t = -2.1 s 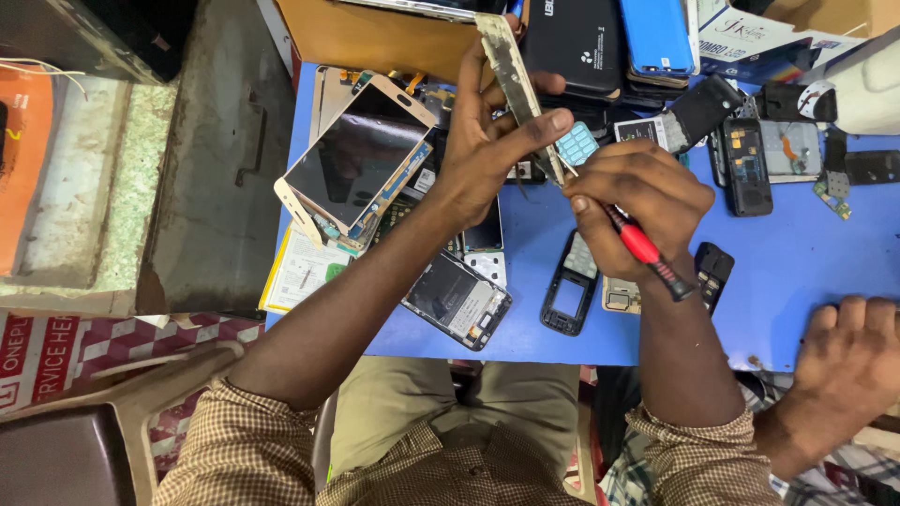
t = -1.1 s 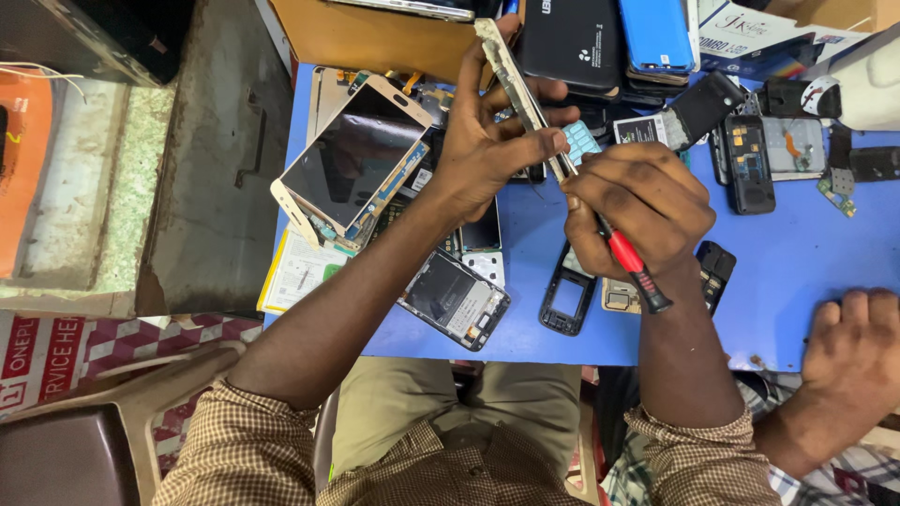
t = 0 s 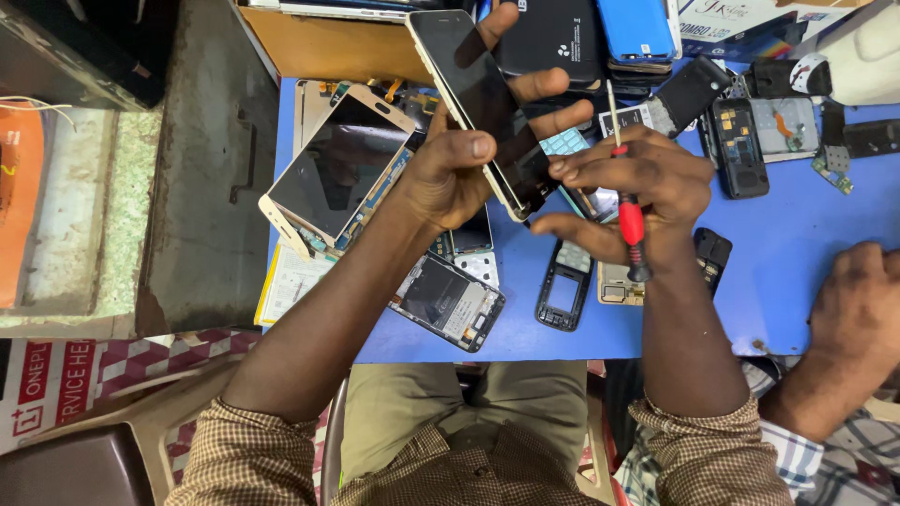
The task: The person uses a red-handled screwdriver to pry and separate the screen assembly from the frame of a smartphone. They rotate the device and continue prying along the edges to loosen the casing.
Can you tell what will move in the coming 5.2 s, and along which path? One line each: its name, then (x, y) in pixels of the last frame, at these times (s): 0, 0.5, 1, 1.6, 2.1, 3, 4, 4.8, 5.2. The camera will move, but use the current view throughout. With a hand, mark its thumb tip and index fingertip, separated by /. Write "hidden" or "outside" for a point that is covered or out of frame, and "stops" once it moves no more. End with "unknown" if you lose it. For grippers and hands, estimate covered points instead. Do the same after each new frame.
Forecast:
black-screen smartphone with gold frame: (482, 112) (489, 109) (499, 104) (499, 108) (500, 99) (513, 116) (538, 143) stops
red and black screwdriver: (630, 219) (628, 209) (618, 226) (614, 237) (616, 237) (652, 175) (645, 165) stops
left hand: (492, 146)/(503, 21) (524, 150)/(495, 10) (542, 158)/(478, 14) (546, 158)/(474, 15) (547, 152)/(468, 14) (538, 193)/(543, 62) (550, 219)/(559, 117) (556, 222)/(566, 121) (558, 223)/(564, 125)
right hand: (533, 226)/(576, 178) (539, 218)/(566, 169) (560, 176)/(575, 168) (564, 175)/(584, 185) (569, 166)/(593, 190) (558, 214)/(610, 133) (560, 226)/(611, 152) (564, 228)/(616, 157) (565, 231)/(619, 158)

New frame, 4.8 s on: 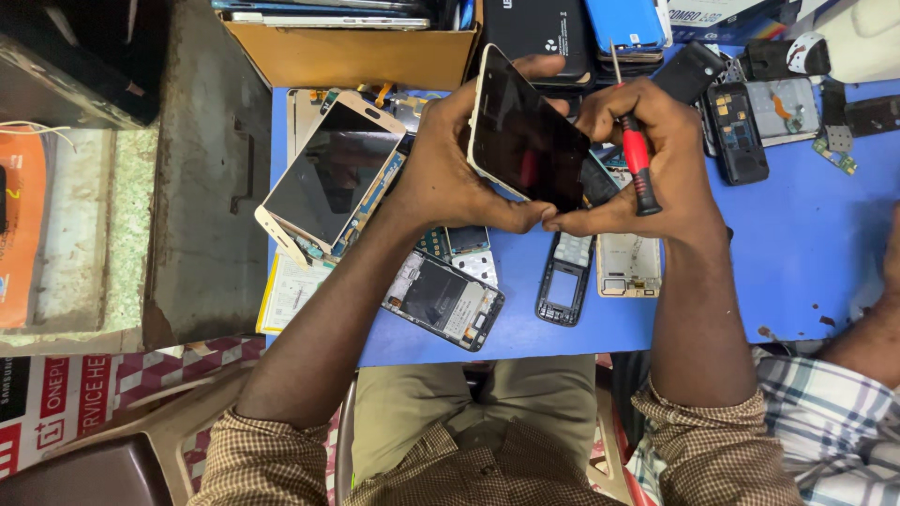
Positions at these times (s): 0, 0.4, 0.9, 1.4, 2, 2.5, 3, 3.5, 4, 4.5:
black-screen smartphone with gold frame: (526, 135) (528, 135) (527, 138) (518, 134) (493, 187) (500, 195) stops
red and black screwdriver: (634, 149) (636, 150) (637, 151) (650, 153) (719, 205) (712, 198) stops
left hand: (545, 213)/(548, 109) (547, 215)/(547, 113) (547, 217)/(544, 113) (538, 221)/(537, 84) (453, 249)/(567, 123) (458, 256)/(578, 130) (464, 255)/(585, 138) (462, 252)/(581, 135) (467, 255)/(580, 143) (467, 256)/(580, 134)
right hand: (555, 219)/(603, 143) (557, 222)/(606, 144) (559, 224)/(613, 145) (581, 240)/(611, 138) (640, 214)/(637, 180) (627, 205)/(629, 180) (629, 208)/(629, 181) (637, 206)/(631, 181) (634, 208)/(632, 181) (620, 200)/(629, 180)

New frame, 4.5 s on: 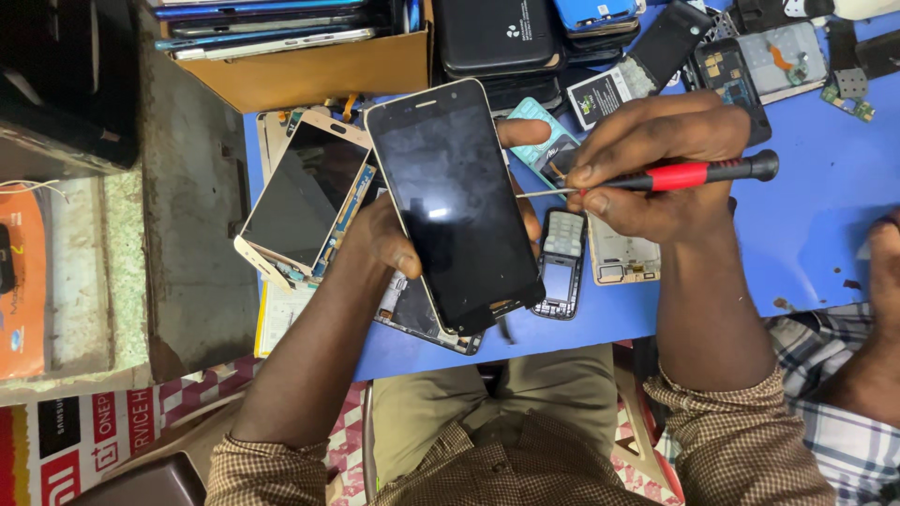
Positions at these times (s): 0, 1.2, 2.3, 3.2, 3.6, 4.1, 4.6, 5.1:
black-screen smartphone with gold frame: (454, 205) (437, 181) (427, 211) (436, 224) (429, 229) (428, 226) (444, 238) (447, 238)
red and black screwdriver: (676, 176) (632, 200) (641, 199) (681, 180) (660, 173) (677, 186) (671, 202) (674, 199)
left hand: (416, 274)/(533, 126) (413, 261)/(495, 76) (361, 273)/(502, 135) (380, 280)/(513, 64) (379, 285)/(510, 70) (368, 274)/(512, 77) (386, 280)/(528, 98) (395, 286)/(536, 102)
right hand: (581, 192)/(587, 170) (541, 183)/(555, 160) (569, 197)/(555, 183) (628, 166)/(600, 155) (707, 174)/(584, 170) (573, 208)/(580, 185) (566, 220)/(561, 206) (571, 216)/(563, 204)

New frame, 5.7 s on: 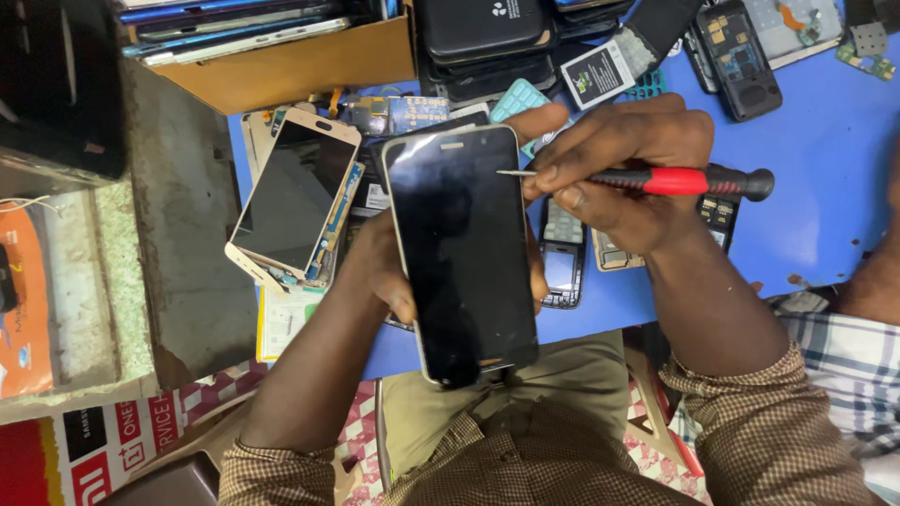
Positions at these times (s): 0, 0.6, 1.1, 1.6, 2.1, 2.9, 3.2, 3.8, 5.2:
black-screen smartphone with gold frame: (461, 253) (439, 238) (439, 235) (442, 234) (444, 235) (442, 234) (444, 238) (436, 222) (445, 230)
red and black screwdriver: (672, 181) (681, 190) (681, 181) (680, 181) (677, 181) (678, 178) (681, 179) (666, 220) (684, 197)
left hand: (390, 311)/(524, 123) (390, 300)/(526, 94) (389, 292)/(524, 95) (387, 292)/(521, 100) (393, 289)/(519, 98) (396, 295)/(522, 91) (392, 289)/(519, 106) (360, 262)/(521, 183) (388, 276)/(520, 108)
right hand: (559, 188)/(553, 175) (568, 206)/(550, 183) (567, 202)/(551, 193) (566, 209)/(551, 199) (567, 205)/(552, 199) (563, 205)/(550, 198) (567, 212)/(554, 205) (553, 258)/(542, 245) (561, 208)/(554, 202)

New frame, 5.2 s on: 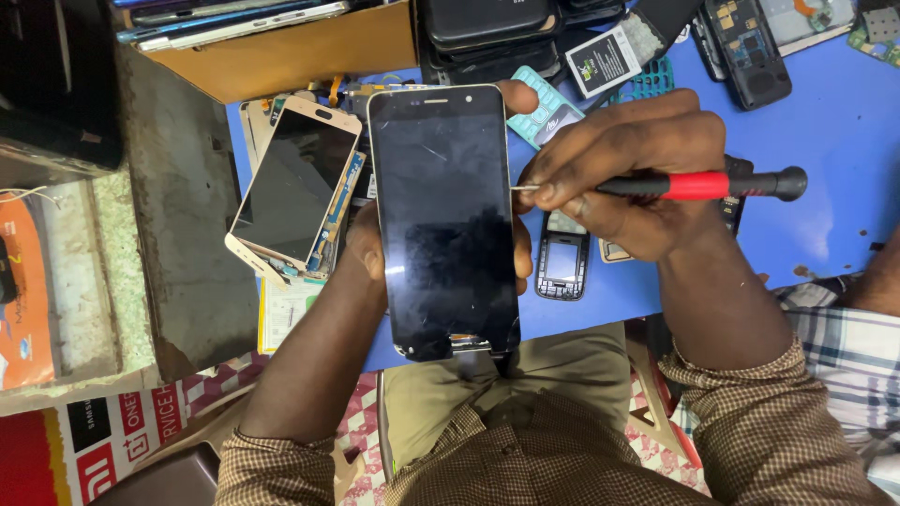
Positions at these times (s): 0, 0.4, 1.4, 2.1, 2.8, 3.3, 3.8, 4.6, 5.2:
black-screen smartphone with gold frame: (444, 221) (461, 244) (461, 235) (467, 230) (469, 227) (471, 225) (470, 228) (463, 216) (490, 195)
red and black screwdriver: (693, 186) (714, 170) (713, 173) (713, 174) (719, 170) (715, 159) (717, 155) (708, 151) (748, 120)
left hand: (385, 268)/(522, 92) (399, 307)/(547, 168) (407, 292)/(545, 123) (416, 297)/(542, 136) (424, 292)/(544, 128) (425, 288)/(541, 114) (417, 289)/(537, 178) (414, 273)/(541, 124) (458, 260)/(530, 82)
right hand: (564, 197)/(557, 191) (588, 178)/(579, 170) (585, 206)/(570, 200) (572, 180)/(567, 172) (571, 190)/(565, 188) (571, 167)/(561, 166) (568, 185)/(563, 180) (564, 180)/(551, 177) (627, 108)/(605, 105)

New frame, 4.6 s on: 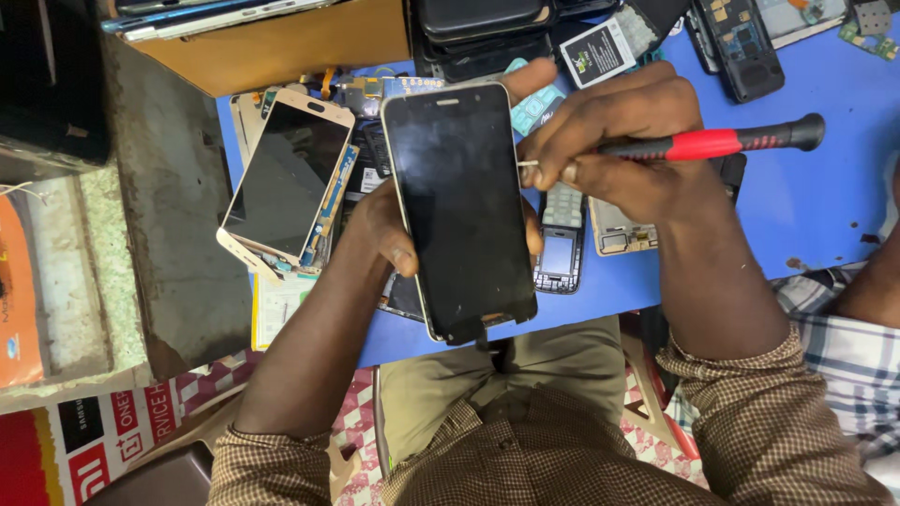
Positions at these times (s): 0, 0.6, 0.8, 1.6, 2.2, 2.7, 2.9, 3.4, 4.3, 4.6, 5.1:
black-screen smartphone with gold frame: (460, 211) (487, 190) (510, 131) (498, 108) (487, 100) (486, 99) (485, 101) (496, 120) stops
red and black screwdriver: (702, 143) (740, 112) (685, 133) (621, 185) (593, 208) (588, 216) (586, 219) (606, 228) (571, 242) (565, 246) (556, 245)
left hand: (411, 268)/(537, 119) (454, 254)/(525, 78) (541, 204)/(487, 6) (541, 174)/(480, 24) (540, 155)/(472, 33) (541, 156)/(469, 40) (535, 156)/(467, 42) (554, 184)/(482, 72) (543, 158)/(465, 64) (543, 165)/(464, 69) (538, 177)/(460, 69)
right hand: (559, 174)/(547, 171) (620, 100)/(600, 98) (586, 86)/(592, 61) (511, 135)/(537, 120) (511, 131)/(533, 130) (507, 139)/(533, 136) (507, 141)/(532, 139) (485, 183)/(506, 146) (496, 168)/(508, 149) (500, 165)/(516, 154) (498, 162)/(521, 149)

